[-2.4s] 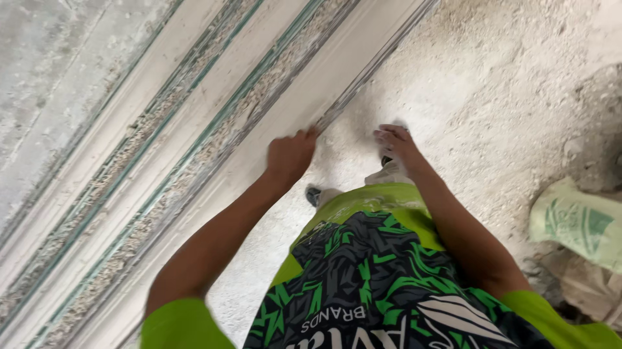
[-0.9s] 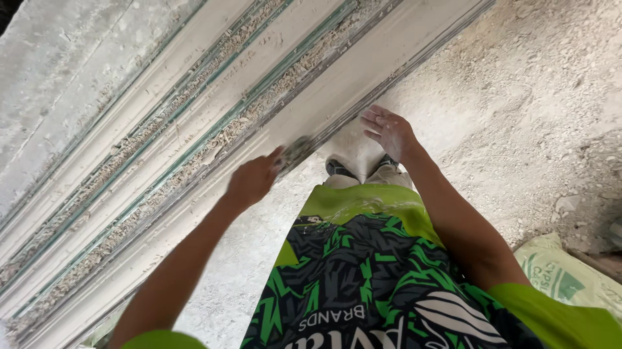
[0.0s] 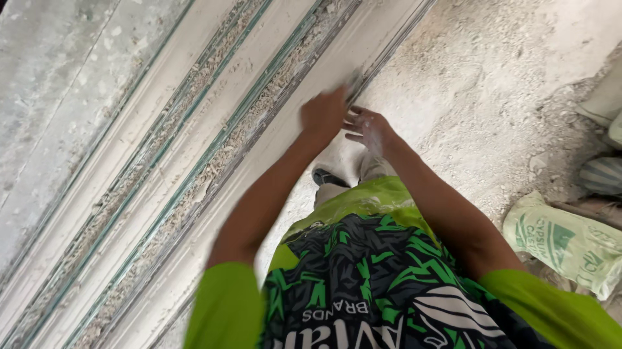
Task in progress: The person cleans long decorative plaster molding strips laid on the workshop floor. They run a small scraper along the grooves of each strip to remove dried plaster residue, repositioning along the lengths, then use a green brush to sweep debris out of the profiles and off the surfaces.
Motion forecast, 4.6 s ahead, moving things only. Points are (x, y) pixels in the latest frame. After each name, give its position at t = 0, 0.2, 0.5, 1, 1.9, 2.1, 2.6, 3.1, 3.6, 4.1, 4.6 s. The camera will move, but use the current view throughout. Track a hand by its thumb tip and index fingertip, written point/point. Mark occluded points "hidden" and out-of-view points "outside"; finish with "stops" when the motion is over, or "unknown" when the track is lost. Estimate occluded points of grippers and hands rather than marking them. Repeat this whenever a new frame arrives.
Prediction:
small metal scraper with purple and yellow handle: (350, 85) (370, 58) (320, 120) (406, 16) (361, 87) (350, 99) (388, 54) (349, 89) (355, 82) (402, 26) outside
left hand: (345, 95)/(344, 91) (363, 65)/(363, 66) (310, 136)/(314, 118) (397, 30)/(401, 13) (340, 115)/(352, 91) (336, 122)/(344, 99) (374, 80)/(377, 60) (345, 103)/(343, 91) (345, 105)/(347, 86) (390, 53)/(391, 30) outside
right hand: (352, 112)/(345, 103) (354, 113)/(348, 105) (397, 99)/(388, 94) (414, 35)/(392, 44) (423, 20)/(399, 41) (427, 19)/(399, 41) (433, 21)/(400, 42) (440, 21)/(407, 40) (413, 38)/(397, 47) (405, 61)/(388, 61) outside

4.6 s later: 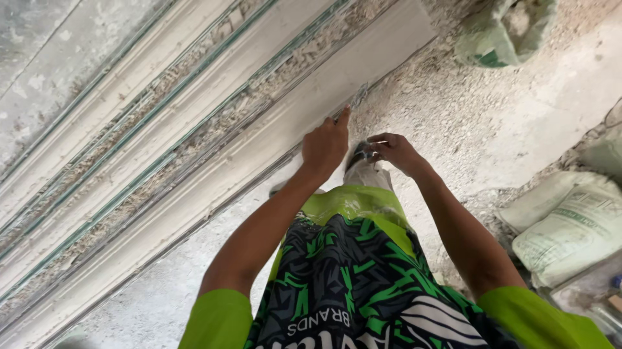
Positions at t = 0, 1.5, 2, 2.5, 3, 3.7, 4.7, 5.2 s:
small metal scraper with purple and yellow handle: (354, 103) (224, 245) (158, 335) outside outside outside outside outside
left hand: (342, 128)/(345, 106) (246, 242)/(250, 238) (185, 320)/(185, 309) (128, 348)/(130, 340) outside outside outside outside
right hand: (370, 143)/(365, 139) (282, 197)/(284, 190) (206, 276)/(210, 269) (133, 321)/(140, 318) outside/(81, 344) outside outside outside

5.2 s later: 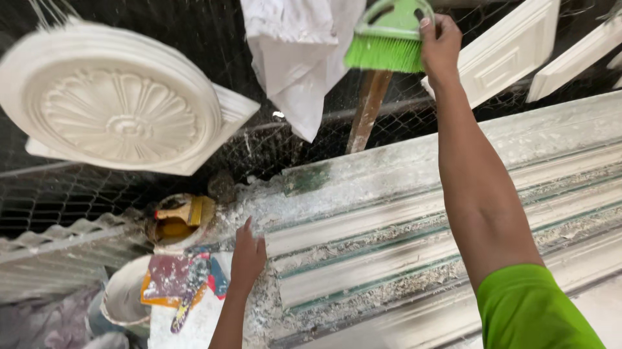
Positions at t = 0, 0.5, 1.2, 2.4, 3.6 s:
green hand brush: (391, 37) (361, 172) (310, 265) (381, 231) (339, 211)
left hand: (261, 236)/(249, 217) (292, 279)/(289, 264) (318, 263)/(316, 266) (369, 220)/(367, 233) (338, 206)/(338, 213)
right hand: (427, 10)/(428, 8) (378, 170)/(362, 180) (360, 304)/(355, 298) (414, 233)/(407, 222) (420, 238)/(416, 230)

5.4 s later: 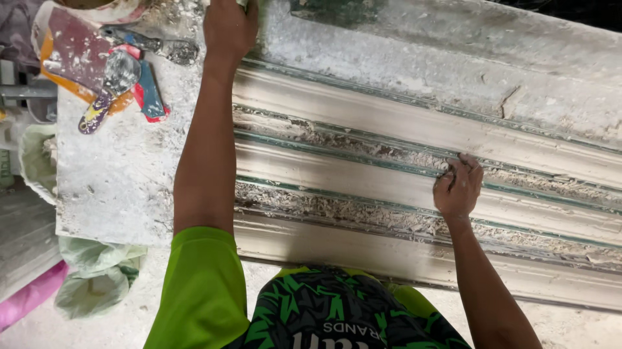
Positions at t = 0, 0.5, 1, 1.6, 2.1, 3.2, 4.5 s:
green hand brush: hidden (288, 57) (455, 74) (565, 106) (434, 85) (416, 80) (200, 113)
right hand: (451, 174)/(450, 162) (450, 176)/(449, 165) (445, 173)/(451, 159) (482, 178)/(498, 162) (559, 185)/(575, 171) (597, 209)/(606, 194) (437, 188)/(434, 185)

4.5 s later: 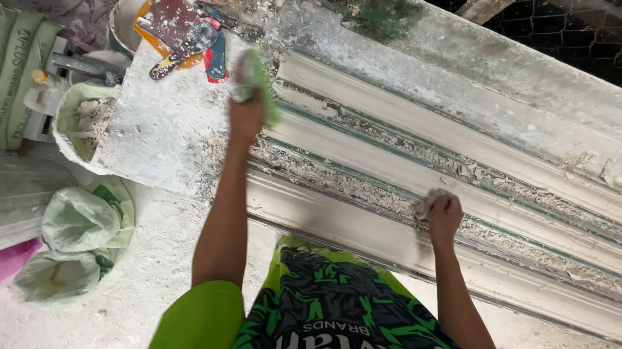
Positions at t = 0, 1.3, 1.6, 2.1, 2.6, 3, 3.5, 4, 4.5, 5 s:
green hand brush: (256, 85) (235, 151) (403, 225) (357, 194) (278, 184) (267, 180) (350, 236) (351, 281) (195, 141) (180, 207)
left hand: (282, 89)/(273, 85) (244, 155)/(223, 138) (392, 213)/(389, 194) (356, 201)/(337, 174) (284, 168)/(264, 144) (261, 180)/(257, 149) (332, 233)/(323, 204) (331, 261)/(331, 244) (182, 145)/(191, 134) (173, 211)/(175, 179)
right hand: (439, 189)/(436, 190) (419, 211)/(424, 200) (422, 210)/(426, 200) (425, 227)/(425, 225) (436, 252)/(429, 257) (440, 282)/(437, 277) (412, 260)/(396, 250) (391, 264)/(380, 256) (362, 262)/(362, 253) (356, 260)/(354, 252)

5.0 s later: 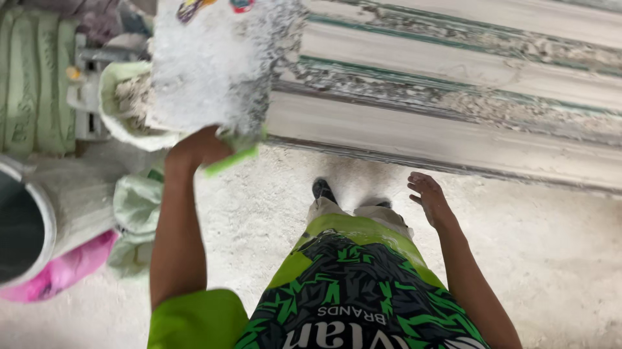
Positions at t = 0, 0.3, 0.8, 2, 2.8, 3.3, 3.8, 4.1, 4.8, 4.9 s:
green hand brush: (234, 150) (272, 120) (314, 129) (467, 113) (370, 83) (455, 101) (557, 142) (304, 67) (368, 35) (494, 69)
left hand: (230, 153)/(223, 125) (283, 125)/(257, 89) (306, 141)/(281, 126) (454, 121)/(437, 96) (391, 86)/(373, 68) (445, 111)/(421, 98) (539, 132)/(523, 107) (323, 55)/(289, 44) (396, 25)/(386, 21) (498, 52)/(477, 45)
right hand: (416, 179)/(411, 174) (454, 185)/(446, 179) (522, 193)/(505, 188) (611, 183)/(590, 183) (567, 127)/(573, 108) (577, 133)/(585, 114) (581, 134)/(589, 115) (573, 132)/(583, 116) stops

